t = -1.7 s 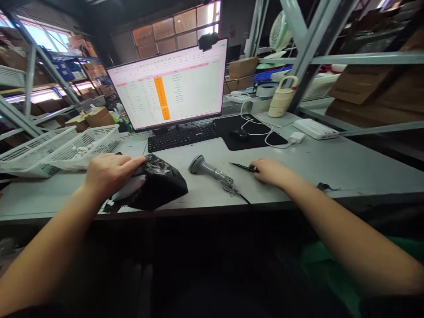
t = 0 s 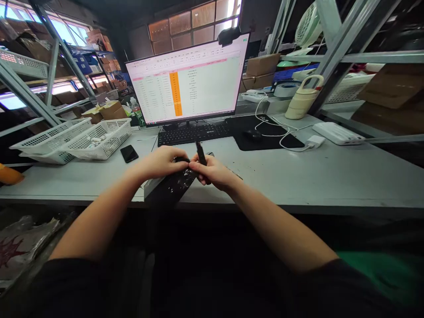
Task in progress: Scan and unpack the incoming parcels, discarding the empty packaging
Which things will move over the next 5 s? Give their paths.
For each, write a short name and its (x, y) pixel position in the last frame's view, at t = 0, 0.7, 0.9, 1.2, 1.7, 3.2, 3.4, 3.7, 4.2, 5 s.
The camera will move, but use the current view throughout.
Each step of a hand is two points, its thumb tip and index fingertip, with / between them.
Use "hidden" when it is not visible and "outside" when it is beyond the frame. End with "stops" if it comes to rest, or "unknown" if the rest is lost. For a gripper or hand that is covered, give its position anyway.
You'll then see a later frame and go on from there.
black plastic mailer bag: (170, 185) (177, 182) (178, 185) (181, 185) (180, 188) hidden (209, 248) (170, 195) (172, 199) (187, 212)
light blue wrapped box: hidden hidden hidden hidden hidden hidden (205, 230) (162, 193) (177, 177) (186, 192)
black utility knife: (202, 159) (241, 174) (241, 167) (244, 165) (290, 167) stops
left hand: (188, 165)/(188, 168) (199, 161)/(195, 165) (203, 164)/(198, 167) (203, 162)/(199, 165) (200, 164)/(197, 168) unknown
right hand: (187, 165)/(193, 167) (227, 176)/(212, 173) (219, 172)/(209, 176) (224, 165)/(220, 171) (272, 165)/(265, 163) unknown

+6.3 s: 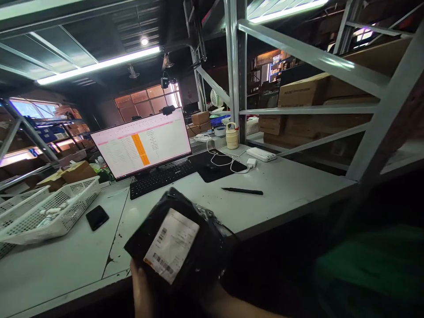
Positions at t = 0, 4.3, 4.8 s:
black plastic mailer bag: (178, 247) (160, 216) (161, 230)
right hand: (196, 235)/(191, 217) (149, 228)/(156, 217) unknown

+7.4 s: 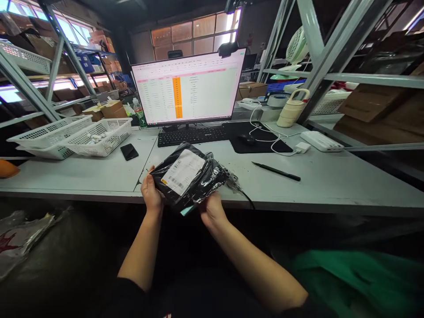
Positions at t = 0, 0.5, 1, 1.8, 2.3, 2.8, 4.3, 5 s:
black plastic mailer bag: (187, 178) (193, 179) (146, 171) (110, 167) (132, 170) (134, 170) (99, 148) (126, 174)
light blue wrapped box: (187, 210) (225, 177) (196, 185) (170, 180) (170, 180) (170, 180) (160, 176) (177, 182)
gray barcode scanner: (229, 179) (229, 179) (229, 179) (229, 179) (214, 163) (180, 178) (212, 156) (226, 168)
left hand: (147, 172)/(154, 169) (147, 157)/(155, 159) (114, 149)/(117, 160) (97, 179)/(94, 184) (161, 164)/(160, 169) (160, 164)/(160, 171) (152, 153)/(145, 162) (152, 168)/(152, 177)
right hand: (200, 181)/(203, 177) (202, 192)/(216, 176) (203, 198)/(215, 178) (198, 161)/(196, 151) (209, 165)/(211, 152) (176, 172)/(173, 168) (199, 163)/(203, 164) (224, 144)/(219, 142)

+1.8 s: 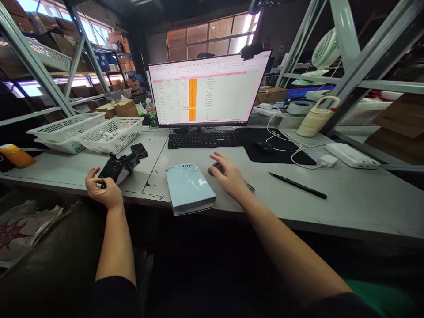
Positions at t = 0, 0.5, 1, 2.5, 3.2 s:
black plastic mailer bag: (121, 167) (141, 170) (143, 171) (112, 147) (134, 174)
light blue wrapped box: (189, 188) (189, 188) (189, 188) (174, 182) (187, 187)
gray barcode scanner: (229, 175) (229, 171) (194, 185) (233, 165) (238, 177)
left hand: (107, 178)/(104, 183) (171, 166)/(169, 172) (170, 167)/(169, 174) (165, 156)/(157, 164) (162, 170)/(160, 180)
right hand: (211, 168)/(209, 156) (222, 172)/(224, 159) (189, 179)/(185, 174) (222, 174)/(223, 174) (239, 151)/(233, 148)

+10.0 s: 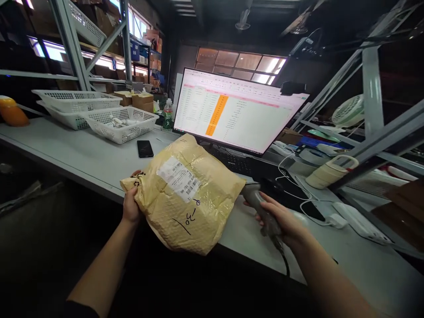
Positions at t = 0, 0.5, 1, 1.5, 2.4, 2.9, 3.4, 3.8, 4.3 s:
black utility knife: hidden hidden hidden (320, 248) (307, 241) (301, 238) (333, 218) (256, 214) (233, 205)
gray barcode scanner: (262, 208) (269, 220) (261, 200) (248, 199) stops
yellow padded envelope: (184, 194) (180, 200) (166, 207) (169, 208) (175, 209) (170, 197) (179, 209) (183, 213) (181, 218)
left hand: (138, 186)/(139, 172) (140, 186)/(142, 173) (124, 180)/(131, 171) unknown
right hand: (258, 203)/(258, 191) (292, 232)/(268, 196) (260, 202)/(258, 187) (244, 181)/(237, 175) (273, 206)/(271, 196) (297, 234)/(298, 239) (308, 210)/(296, 205) (244, 205)/(232, 197) (229, 209)/(218, 197)

